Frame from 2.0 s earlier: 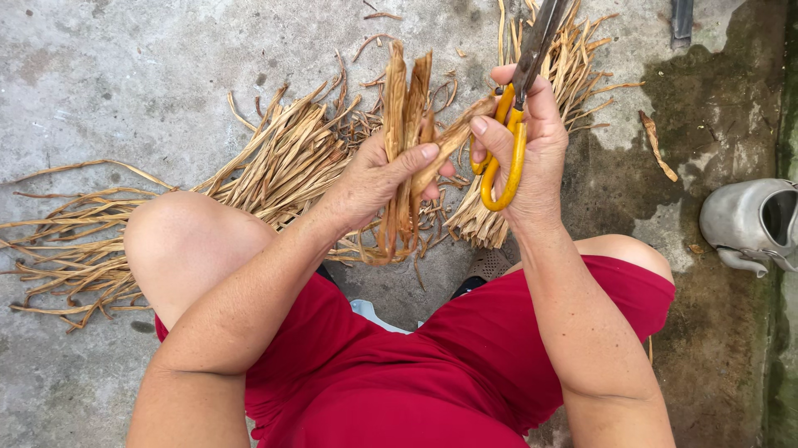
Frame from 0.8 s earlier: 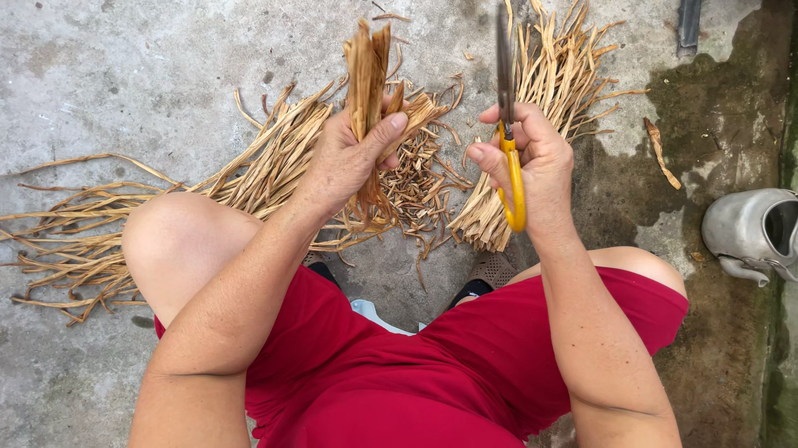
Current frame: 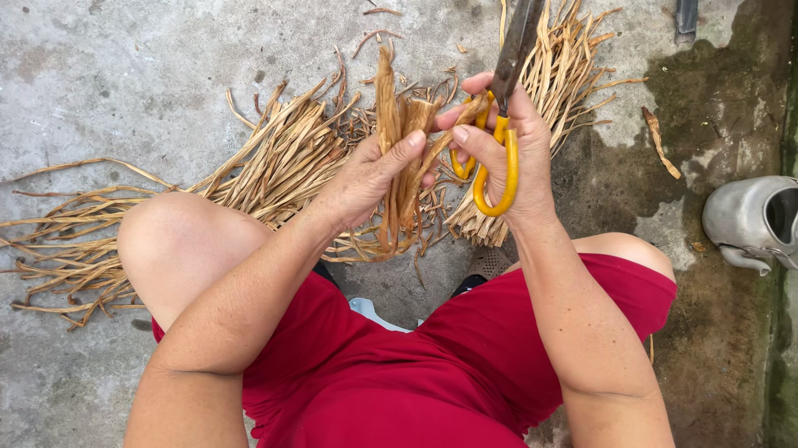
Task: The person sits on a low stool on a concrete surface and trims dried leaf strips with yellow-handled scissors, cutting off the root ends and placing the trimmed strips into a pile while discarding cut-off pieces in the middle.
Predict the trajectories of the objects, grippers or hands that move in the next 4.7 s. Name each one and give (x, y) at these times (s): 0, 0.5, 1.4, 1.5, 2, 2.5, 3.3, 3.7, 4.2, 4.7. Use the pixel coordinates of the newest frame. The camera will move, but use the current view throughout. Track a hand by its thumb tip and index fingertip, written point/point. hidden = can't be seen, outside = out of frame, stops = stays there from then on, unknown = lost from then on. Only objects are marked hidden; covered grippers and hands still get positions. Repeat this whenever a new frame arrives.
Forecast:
yellow-handled scissors: (500, 112) (473, 124) (437, 142) (442, 137) (477, 119) (490, 114) (446, 146) (454, 134) (479, 133) (514, 109)
small bunch of dried leaf strips: (401, 162) (386, 151) (383, 148) (384, 148) (410, 153) (410, 166) (388, 145) (393, 145) (409, 152) (399, 156)
left hand: (417, 141)/(438, 140) (405, 126)/(403, 115) (410, 122)/(405, 116) (412, 125)/(406, 117) (437, 146)/(415, 119) (433, 139)/(433, 136) (410, 115)/(415, 120) (409, 113)/(411, 123) (437, 142)/(420, 115) (419, 124)/(416, 91)
right hand: (456, 131)/(471, 87) (424, 147)/(465, 85) (399, 163)/(432, 128) (408, 154)/(432, 129) (421, 134)/(457, 94) (447, 133)/(468, 87) (409, 173)/(429, 127) (426, 144)/(431, 139) (425, 144)/(456, 101) (462, 127)/(485, 84)

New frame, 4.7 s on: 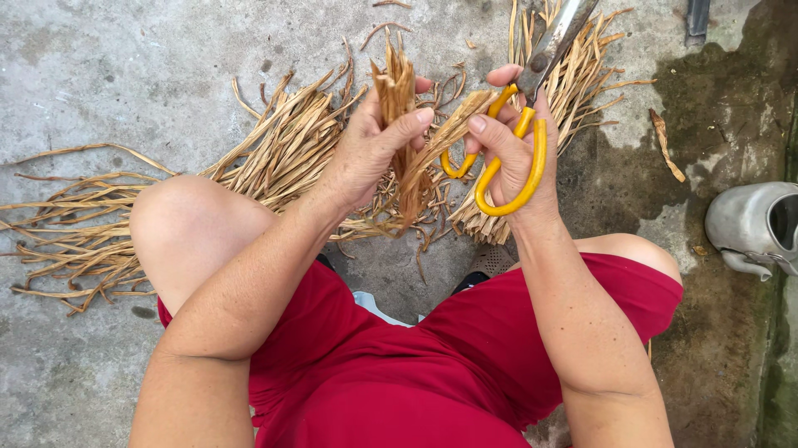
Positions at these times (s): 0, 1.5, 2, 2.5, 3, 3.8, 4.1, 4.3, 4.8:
yellow-handled scissors: (525, 105) (445, 140) (467, 117) (466, 123) (529, 128) (447, 258) (571, 136) (480, 196) (435, 191)
small bunch of dried leaf strips: (407, 149) (390, 129) (394, 126) (435, 118) (490, 139) (333, 156) (284, 160) (330, 119) (366, 150)
left hand: (428, 117)/(425, 84) (411, 98)/(408, 87) (400, 89)/(402, 79) (413, 78)/(406, 41) (389, 65)/(437, 96) (233, 10)/(268, 1) (252, 38)/(287, 47) (351, 97)/(371, 102) (399, 148)/(386, 156)
right hand: (472, 121)/(496, 78) (398, 171)/(446, 104) (417, 144)/(445, 105) (425, 118)/(450, 76) (459, 166)/(497, 120) (439, 270)/(418, 237) (532, 162)/(552, 122) (453, 210)/(473, 147) (411, 216)/(423, 164)

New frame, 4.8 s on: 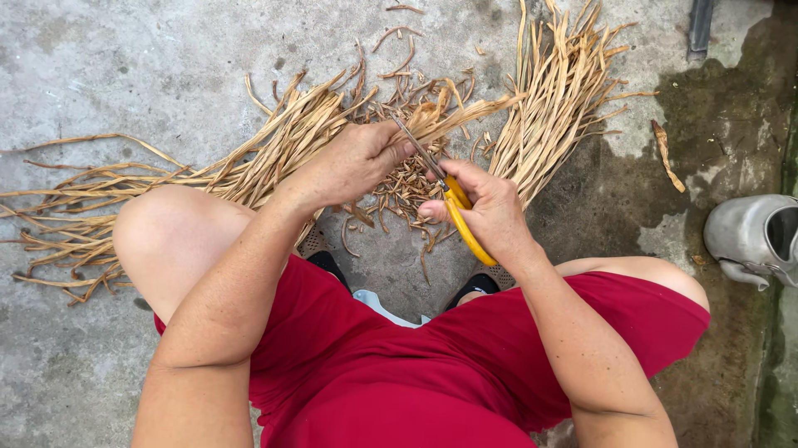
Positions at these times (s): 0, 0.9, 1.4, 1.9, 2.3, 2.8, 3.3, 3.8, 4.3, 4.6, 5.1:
yellow-handled scissors: (446, 189) (524, 144) (500, 158) (522, 139) (432, 173) (450, 150) (392, 191) (396, 176) (378, 203) (390, 175) (393, 178)
small bunch of dried leaf strips: (380, 147) (337, 120) (301, 104) (288, 110) (285, 113) (274, 119) (256, 108) (267, 117) (261, 113) (285, 131) (237, 93)
left hand: (413, 146)/(399, 153) (366, 108)/(380, 115) (305, 94)/(309, 120) (283, 99)/(317, 116) (274, 106)/(315, 124) (259, 113)/(302, 130) (235, 99)/(291, 117) (246, 109)/(302, 128) (233, 103)/(293, 123) (262, 121)/(319, 137) (217, 63)/(268, 80)
right hand: (422, 213)/(435, 163) (491, 154)/(498, 132) (473, 167)/(476, 135) (520, 135)/(489, 140) (448, 171)/(405, 171) (463, 141)/(430, 161) (411, 185)/(369, 201) (419, 165)/(371, 188) (404, 192)/(350, 214) (421, 160)/(369, 191) (366, 199)/(373, 173)

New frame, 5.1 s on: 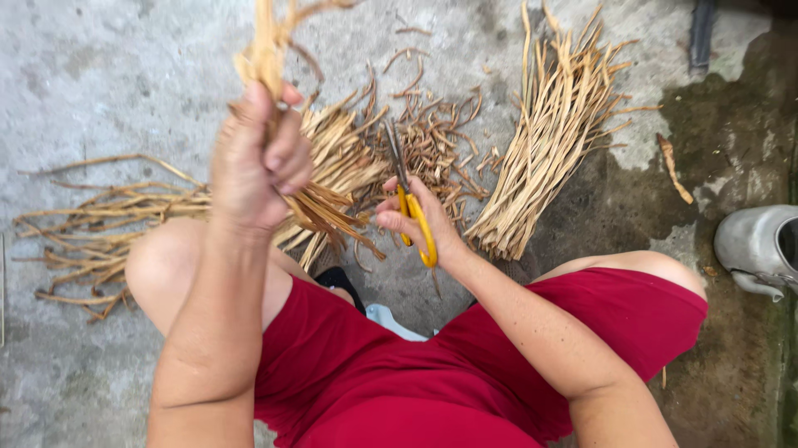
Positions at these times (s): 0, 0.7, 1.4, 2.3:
yellow-handled scissors: (407, 194) (393, 171) (622, 40) (717, 159)
small bunch of dried leaf strips: (264, 118) (336, 98) (502, 144) (453, 34)
left hand: (247, 91)/(293, 105) (304, 67)/(341, 80) (477, 231)/(488, 203) (500, 7)/(495, 23)
right hand: (380, 215)/(387, 190) (366, 208)/(386, 141) (580, 46)/(593, 33) (758, 112)/(730, 123)

